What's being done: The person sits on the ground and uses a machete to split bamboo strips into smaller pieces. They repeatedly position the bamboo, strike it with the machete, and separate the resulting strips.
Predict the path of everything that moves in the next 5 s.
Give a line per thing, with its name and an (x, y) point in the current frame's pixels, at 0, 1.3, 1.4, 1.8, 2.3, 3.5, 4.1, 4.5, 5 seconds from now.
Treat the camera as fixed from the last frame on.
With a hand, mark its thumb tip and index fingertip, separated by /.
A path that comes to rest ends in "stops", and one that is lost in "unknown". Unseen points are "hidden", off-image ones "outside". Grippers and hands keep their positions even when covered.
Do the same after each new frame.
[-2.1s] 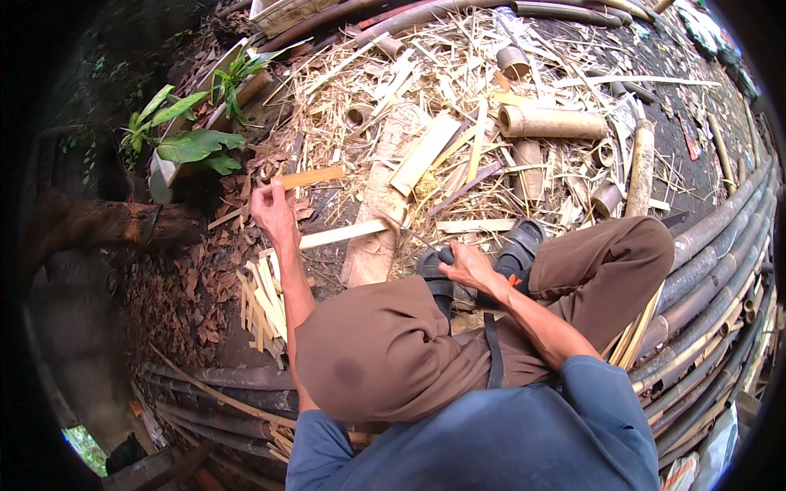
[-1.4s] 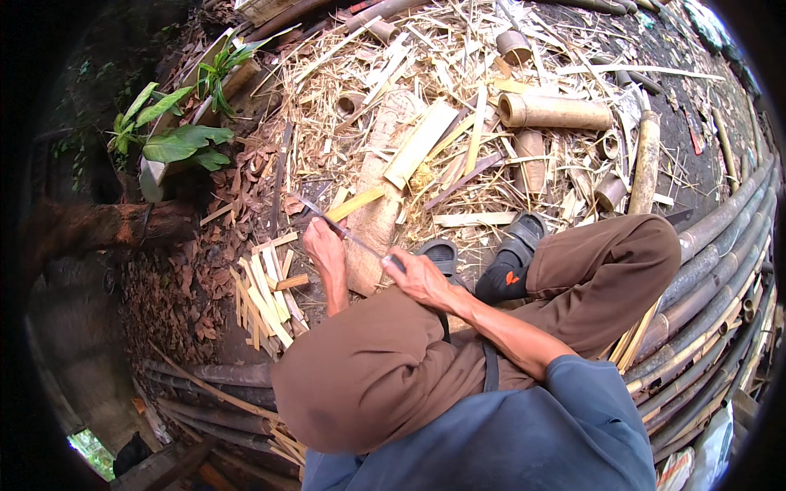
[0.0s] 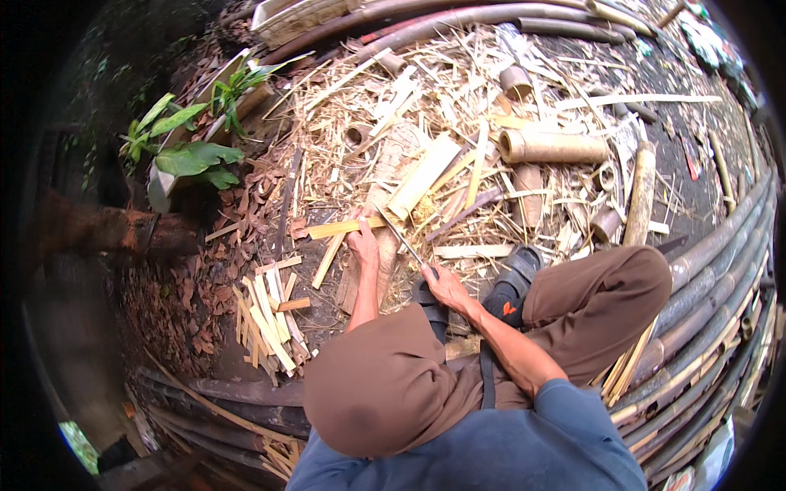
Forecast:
machete with black handle: (405, 242) (489, 159) (504, 150) (483, 153) (452, 237) (408, 254) (437, 260) (393, 236) (414, 183)
short flat bamboo strip: (344, 227) (347, 292) (326, 301) (253, 313) (267, 316) stops
short flat bamboo strip: (329, 258) (329, 258) (329, 258) (329, 258) (338, 247) (359, 245) (341, 222) (348, 257) (341, 233)
left hand: (360, 217)/(360, 210) (356, 322)/(358, 298) (335, 320)/(340, 306) (266, 326)/(253, 323) (340, 263)/(334, 254) (329, 249)/(347, 250) (358, 221)/(353, 215) (366, 281)/(357, 254) (354, 217)/(355, 206)
right hand: (424, 267)/(429, 271) (478, 174)/(486, 160) (498, 163)/(504, 152) (509, 215)/(514, 217) (474, 287)/(485, 291) (424, 279)/(432, 284) (439, 276)/(452, 270) (426, 252)/(428, 234) (437, 245)/(446, 248)

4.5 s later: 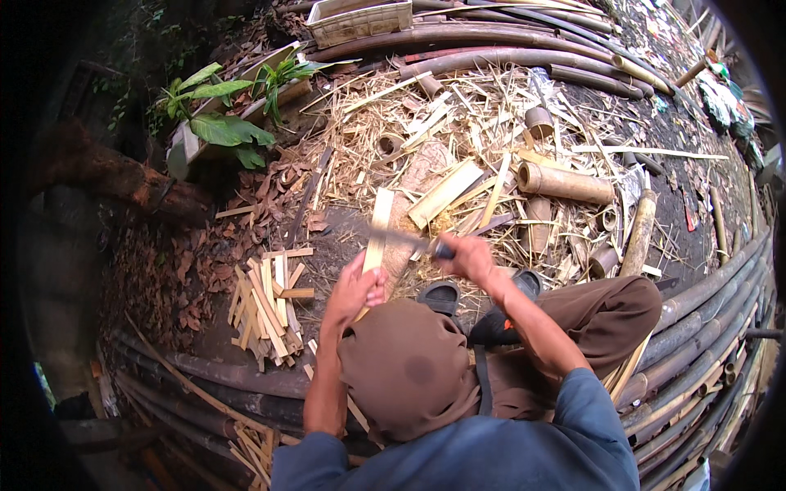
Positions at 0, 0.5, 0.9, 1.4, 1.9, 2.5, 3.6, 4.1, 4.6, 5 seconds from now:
machete with black handle: (408, 241) (439, 192) (423, 211) (419, 220) (416, 220) (419, 221) (381, 202) (390, 182) (410, 213) (411, 217)
short flat bamboo strip: (376, 243) (367, 224) (388, 231) (409, 229) (410, 230) (411, 231) (384, 229) (390, 205) (415, 207) (422, 217)
left hand: (380, 274)/(373, 250) (375, 216)/(376, 207) (383, 221)/(397, 215) (410, 231)/(417, 237) (406, 227)/(418, 232) (409, 226)/(420, 233) (372, 232)/(377, 219) (353, 280)/(355, 275) (430, 215)/(417, 192) (429, 202)/(415, 189)
right hand: (436, 260)/(440, 243) (452, 251)/(458, 256) (439, 273)/(438, 233) (436, 242)/(427, 262) (433, 241)/(426, 260) (432, 242)/(427, 260) (406, 243)/(402, 223) (413, 235)/(416, 213) (417, 257)/(419, 244) (427, 244)/(429, 234)

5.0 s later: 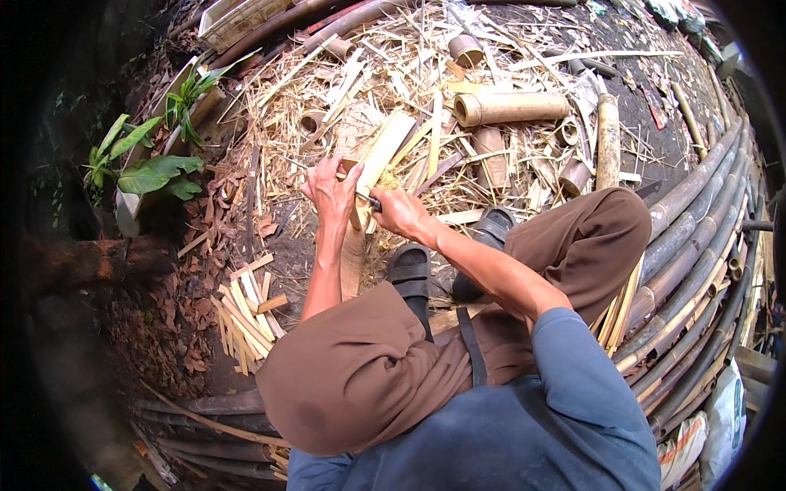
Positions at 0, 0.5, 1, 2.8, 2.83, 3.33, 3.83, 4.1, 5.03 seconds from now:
machete with black handle: (350, 190) (352, 202) (359, 215) (381, 227) (378, 217) (373, 217) (324, 245) (394, 148) (395, 155)
short flat bamboo strip: (354, 190) (355, 190) (349, 194) (332, 224) (330, 222) (317, 216) (320, 230) (323, 236) (257, 305)
left hand: (362, 169)/(344, 160) (366, 170)/(353, 167) (357, 172)/(345, 173) (303, 237)/(315, 237) (302, 236)/(314, 236) (334, 205)/(331, 198) (333, 252)/(334, 240) (334, 280)/(338, 268) (299, 261)/(288, 246)
right hand: (376, 213)/(375, 200) (380, 227)/(378, 218) (382, 230)/(383, 223) (396, 246)/(408, 246) (395, 245)/(407, 244) (400, 240)/(410, 242) (378, 241)/(382, 226) (408, 168)/(417, 161) (430, 202)/(438, 208)

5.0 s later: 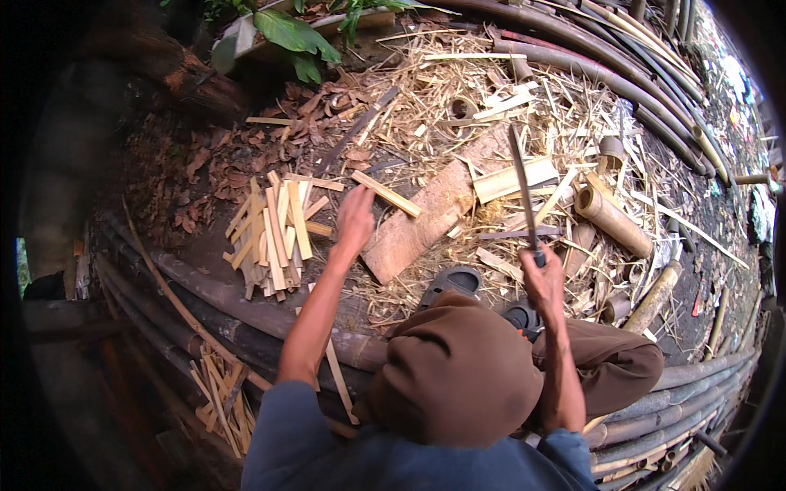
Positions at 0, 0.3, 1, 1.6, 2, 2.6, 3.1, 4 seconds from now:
machete with black handle: (526, 196) (514, 238) (488, 213) (487, 200) (485, 203) (485, 203) (488, 202) (489, 193)
short flat bamboo strip: (386, 194) (377, 178) (438, 202) (471, 214) stops
left hand: (364, 212)/(366, 192) (389, 185)/(393, 179) (437, 193)/(442, 184) (465, 206)/(469, 217) (466, 207)/(472, 216) (469, 206)/(476, 216) (471, 206)/(477, 218) (471, 206)/(475, 222)
right hand: (525, 253)/(525, 262) (508, 289)/(510, 299) (484, 272)/(489, 246) (499, 234)/(484, 252) (498, 236)/(482, 258) (498, 237)/(478, 252) (500, 237)/(486, 255) (494, 239)/(483, 225)

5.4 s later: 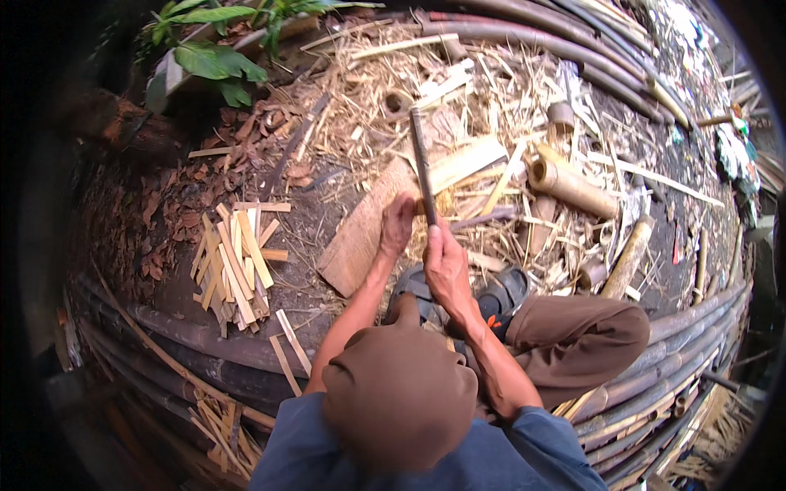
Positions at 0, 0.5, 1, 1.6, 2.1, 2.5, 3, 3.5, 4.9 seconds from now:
machete with black handle: (425, 182) (420, 168) (412, 194) (385, 229) (396, 224) (402, 196) (405, 206) (415, 200) (507, 184)
short flat bamboo strip: (416, 206) (409, 205) (405, 189) (395, 220) (400, 206) (404, 196) (421, 193) (422, 184) (433, 189)
left hand: (417, 195)/(420, 207) (374, 205)/(382, 185) (355, 226)/(355, 212) (373, 202)/(355, 182) (306, 233)/(306, 225) (387, 214)/(369, 190) (435, 175)/(421, 169) (442, 160)/(432, 169) (425, 187)/(427, 175)
right hand: (438, 233)/(437, 210) (439, 231)/(436, 208) (420, 240)/(430, 205) (376, 253)/(392, 223) (393, 239)/(400, 231) (411, 235)/(414, 246) (411, 242)/(418, 245) (419, 231)/(427, 235) (493, 251)/(495, 256)

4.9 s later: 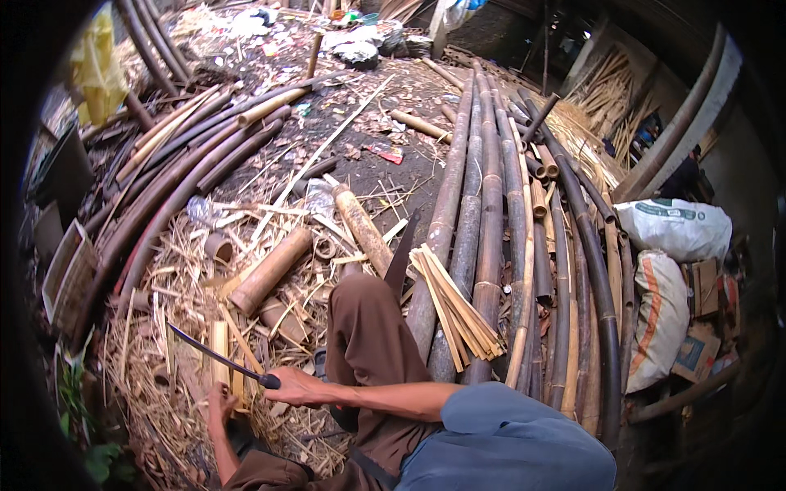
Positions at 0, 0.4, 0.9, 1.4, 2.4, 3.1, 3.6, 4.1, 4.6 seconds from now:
machete with black handle: (221, 358) (239, 345) (257, 372) (225, 426) (241, 419) (254, 431) (259, 431) (267, 431) (257, 421)
short flat bamboo strip: (236, 390) (217, 396) (192, 403) (221, 438) (224, 431) (225, 447) (227, 446) (229, 448) (224, 463)
left hand: (232, 396)/(223, 390) (242, 393)/(234, 384) (189, 403)/(182, 403) (207, 449)/(214, 446) (219, 442)/(231, 439) (218, 460)/(230, 455) (223, 462)/(234, 457) (222, 461)/(232, 455) (198, 476)/(198, 467)
right hand: (269, 393)/(278, 389) (274, 387)/(284, 388) (264, 383)/(269, 375) (273, 440)/(267, 425) (273, 431)/(285, 435) (278, 438)/(287, 437) (283, 442)/(290, 436) (291, 435)/(301, 429) (282, 429)/(278, 416)

